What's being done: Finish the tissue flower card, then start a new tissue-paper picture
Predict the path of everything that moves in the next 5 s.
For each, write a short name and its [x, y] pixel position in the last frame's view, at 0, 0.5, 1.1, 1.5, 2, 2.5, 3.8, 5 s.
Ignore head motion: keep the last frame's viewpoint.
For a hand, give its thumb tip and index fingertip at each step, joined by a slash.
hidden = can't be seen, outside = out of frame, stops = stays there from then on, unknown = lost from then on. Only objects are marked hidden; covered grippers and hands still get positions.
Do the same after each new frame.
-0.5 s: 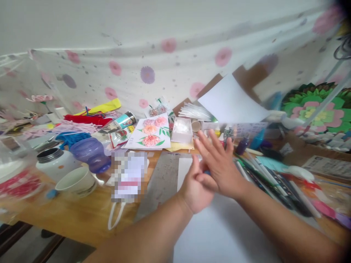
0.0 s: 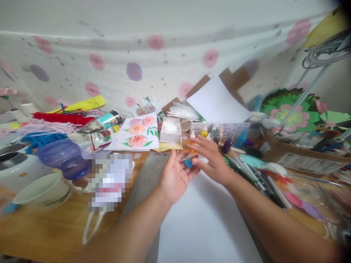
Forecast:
blue clay piece: [188, 164] [192, 158] [192, 158] [190, 159] [202, 154] [187, 172] stops
left hand: [175, 149]/[189, 152] [187, 152]/[190, 156] [186, 152]/[193, 156] [187, 153]/[189, 157] [189, 160]/[188, 163] outside/[231, 248] outside/[231, 253] [235, 262]/[221, 252]
right hand: [193, 160]/[188, 147] [190, 163]/[189, 155] [190, 163]/[189, 155] [189, 165]/[186, 153] [204, 157]/[197, 151] [190, 172]/[186, 171] [189, 189]/[187, 167] [186, 196]/[183, 168]

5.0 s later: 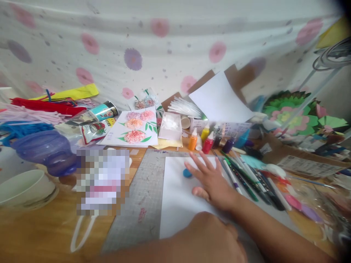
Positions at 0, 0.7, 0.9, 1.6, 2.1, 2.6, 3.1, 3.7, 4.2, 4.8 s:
left hand: outside/[224, 257] outside/[226, 260] outside/[225, 262] outside/[226, 262] outside/[226, 261] outside/[225, 262] outside outside/[221, 259] outside/[229, 261] outside/[228, 258]
right hand: [187, 196]/[184, 167] [193, 191]/[188, 173] [194, 183]/[189, 174] [191, 175]/[186, 170] [190, 194]/[185, 176] [196, 179]/[190, 172] [190, 179]/[186, 170] [193, 186]/[187, 178] [194, 175]/[188, 169] [188, 188]/[183, 170]

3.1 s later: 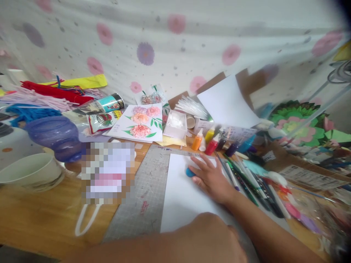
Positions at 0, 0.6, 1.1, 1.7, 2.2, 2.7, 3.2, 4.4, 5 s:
blue clay piece: [190, 172] [192, 171] [193, 171] [194, 172] [194, 172] [191, 173] [190, 171] [187, 203] [187, 203]
white paper sheet: [195, 200] [195, 200] [195, 200] [195, 200] [195, 200] [195, 200] [195, 200] [215, 228] [204, 261]
left hand: outside outside/[219, 258] outside/[226, 261] outside/[225, 258] outside/[225, 258] outside outside outside/[208, 240] outside/[172, 260]
right hand: [192, 178]/[189, 169] [195, 185]/[189, 176] [197, 175]/[191, 168] [190, 186]/[186, 169] [194, 196]/[187, 174] [198, 180]/[193, 170] [192, 181]/[189, 168] [215, 170]/[206, 167] outside

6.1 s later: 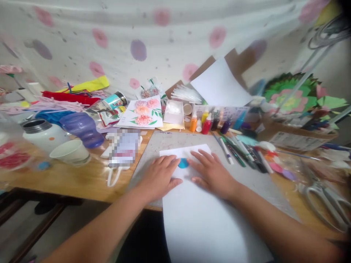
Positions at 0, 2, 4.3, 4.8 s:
white paper sheet: [200, 208] [201, 199] [185, 164] [184, 169]
left hand: [180, 178]/[180, 160] [165, 170]/[171, 163] unknown
right hand: [191, 178]/[187, 160] [246, 236]/[229, 223] [208, 160]/[200, 154] [174, 120]/[176, 117]

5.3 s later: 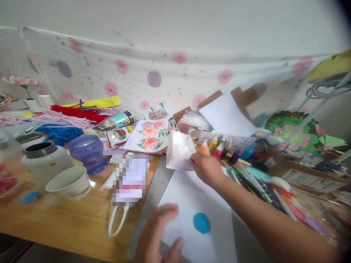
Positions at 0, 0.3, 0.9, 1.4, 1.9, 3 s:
white box of cotton: [180, 151] [189, 160] [187, 168] stops
small white cotton tuft: hidden hidden hidden hidden [194, 154] [196, 209]
left hand: [172, 222]/[169, 199] [182, 171]/[172, 160] [174, 164]/[176, 158] [181, 161]/[182, 162] [195, 155]/[192, 158] [195, 210]/[187, 200]
right hand: [193, 162]/[193, 162] [202, 183]/[200, 185] [215, 180]/[211, 180] [215, 179]/[211, 180] [219, 175]/[215, 177] [312, 209]/[298, 204]

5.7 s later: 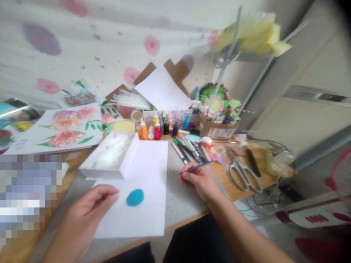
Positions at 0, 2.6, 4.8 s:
thin blue paintbrush: [195, 168] [213, 177] [213, 177]
right hand: [182, 175]/[184, 174] [203, 154]/[206, 152] unknown

